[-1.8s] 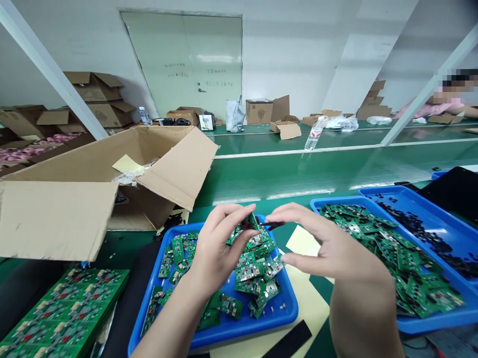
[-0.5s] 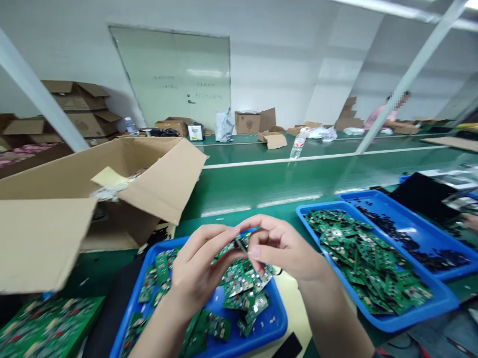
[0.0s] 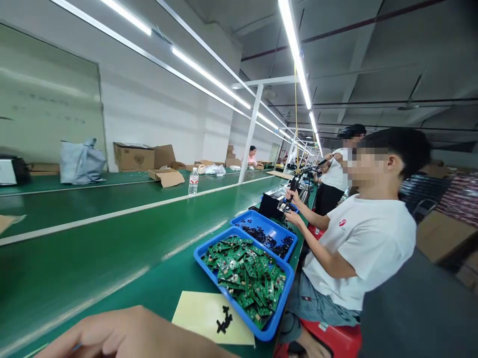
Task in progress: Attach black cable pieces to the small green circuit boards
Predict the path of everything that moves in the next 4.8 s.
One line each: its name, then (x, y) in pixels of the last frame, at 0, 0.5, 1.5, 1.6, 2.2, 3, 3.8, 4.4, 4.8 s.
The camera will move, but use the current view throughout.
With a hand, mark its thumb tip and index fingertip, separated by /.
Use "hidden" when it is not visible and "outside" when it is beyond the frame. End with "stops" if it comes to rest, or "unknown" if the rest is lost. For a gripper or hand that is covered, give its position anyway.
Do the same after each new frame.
thin black strip: outside outside outside outside outside outside (249, 268) (204, 286) (93, 348)

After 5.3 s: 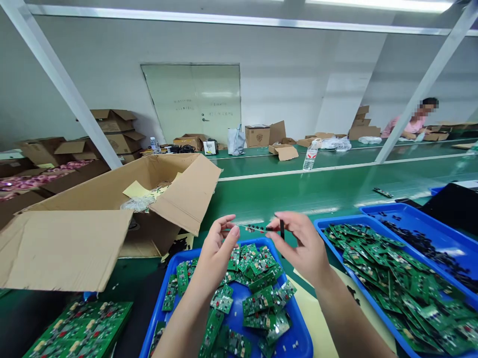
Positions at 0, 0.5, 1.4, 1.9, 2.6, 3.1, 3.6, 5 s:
small green circuit board: (250, 228) (240, 234) (250, 254) (239, 243) (241, 243) (249, 250) (242, 244) (256, 256)
thin black strip: (282, 230) (273, 252) (268, 248) (265, 252) (261, 259) (266, 276) (267, 268) (266, 246)
left hand: (240, 226)/(237, 219) (240, 229)/(231, 213) (260, 254)/(258, 250) (258, 246)/(250, 222) (258, 242)/(250, 221) (269, 252)/(262, 228) (262, 243)/(252, 226) (262, 242)/(271, 233)
right hand: (273, 234)/(275, 218) (265, 257)/(258, 239) (261, 257)/(251, 236) (271, 263)/(253, 245) (267, 263)/(253, 241) (273, 242)/(267, 243) (263, 253)/(262, 265) (271, 248)/(272, 259)

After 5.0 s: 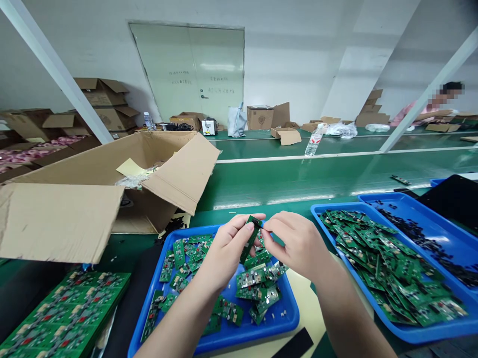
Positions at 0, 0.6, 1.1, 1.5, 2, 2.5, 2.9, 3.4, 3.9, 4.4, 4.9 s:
small green circuit board: (250, 237) (250, 237) (252, 232) (254, 232) (248, 225) (252, 224) (257, 224) (255, 220) (263, 232) (263, 237) (259, 232)
thin black strip: (261, 228) (261, 229) (261, 224) (265, 225) (262, 200) (267, 204) (272, 211) (275, 213) (268, 230) (268, 234) (260, 222)
left hand: (258, 223)/(267, 215) (258, 224)/(268, 217) (258, 224)/(265, 232) (260, 226)/(255, 247) (255, 221)/(262, 224) (260, 231)/(268, 212) (260, 229)/(262, 217) (256, 227)/(261, 210) (252, 233)/(266, 220) (267, 247)/(270, 226) (255, 229)/(268, 207)
right hand: (266, 229)/(266, 240) (265, 229)/(266, 241) (272, 223)/(269, 232) (265, 222)/(257, 218) (264, 224)/(266, 232) (266, 218)/(265, 221) (266, 223)/(266, 226) (279, 242)/(270, 223) (272, 241)/(263, 228) (270, 245)/(264, 228) (269, 228)/(268, 218)

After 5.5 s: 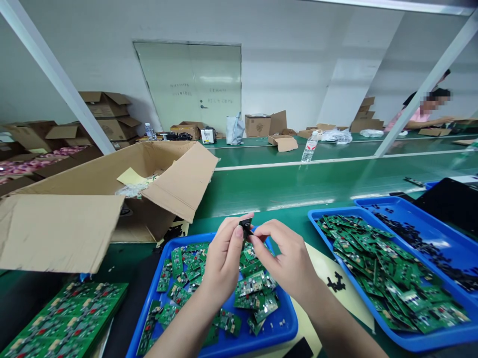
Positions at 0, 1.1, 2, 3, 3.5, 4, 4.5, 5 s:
small green circuit board: (246, 231) (245, 230) (249, 231) (248, 233) (238, 245) (247, 243) stops
thin black strip: (247, 226) (247, 224) hidden (252, 233) (255, 242) (250, 236) (255, 233) hidden
left hand: (241, 227)/(254, 214) (246, 229)/(246, 252) (246, 237)/(255, 216) (247, 236)/(250, 222) (255, 251)/(257, 233) (250, 243)/(256, 231) (251, 238)/(257, 230) (245, 236)/(253, 233)
right hand: (257, 237)/(253, 245) (261, 232)/(246, 221) (265, 238)/(258, 238) (255, 242)/(257, 240) (255, 248)/(257, 248) (260, 237)/(253, 236) (262, 235)/(255, 244) (252, 233)/(249, 242)

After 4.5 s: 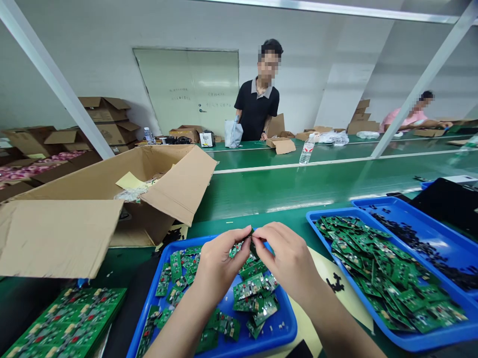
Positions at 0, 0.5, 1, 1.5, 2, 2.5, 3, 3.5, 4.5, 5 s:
small green circuit board: (241, 247) (243, 246) (249, 254) hidden hidden hidden hidden hidden hidden hidden
wide black strip sheet: (300, 350) (300, 350) (300, 350) (300, 350) (300, 350) (300, 350) (300, 350) (300, 350) outside outside
left hand: (249, 241)/(254, 232) (243, 239)/(251, 235) (244, 237)/(245, 237) (267, 242)/(265, 219) (276, 250)/(275, 235) (324, 294)/(330, 278) (329, 289)/(331, 279) (327, 286)/(331, 281) outside outside
right hand: (259, 237)/(253, 246) (250, 235)/(246, 244) (259, 252)/(264, 220) (369, 246)/(384, 226) (364, 262)/(358, 242) (337, 305)/(329, 273) (337, 311)/(330, 273) (352, 306)/(337, 283) unknown

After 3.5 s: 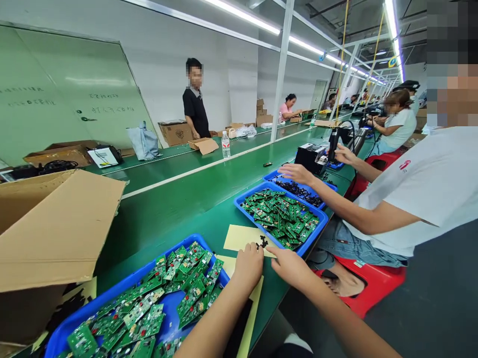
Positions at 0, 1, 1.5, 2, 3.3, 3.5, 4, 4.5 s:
wide black strip sheet: (240, 326) outside outside outside outside outside outside outside
thin black strip: hidden hidden hidden hidden outside outside (256, 332) (286, 286)
left hand: (258, 258)/(261, 251) outside outside outside outside outside outside (172, 329)/(176, 321)

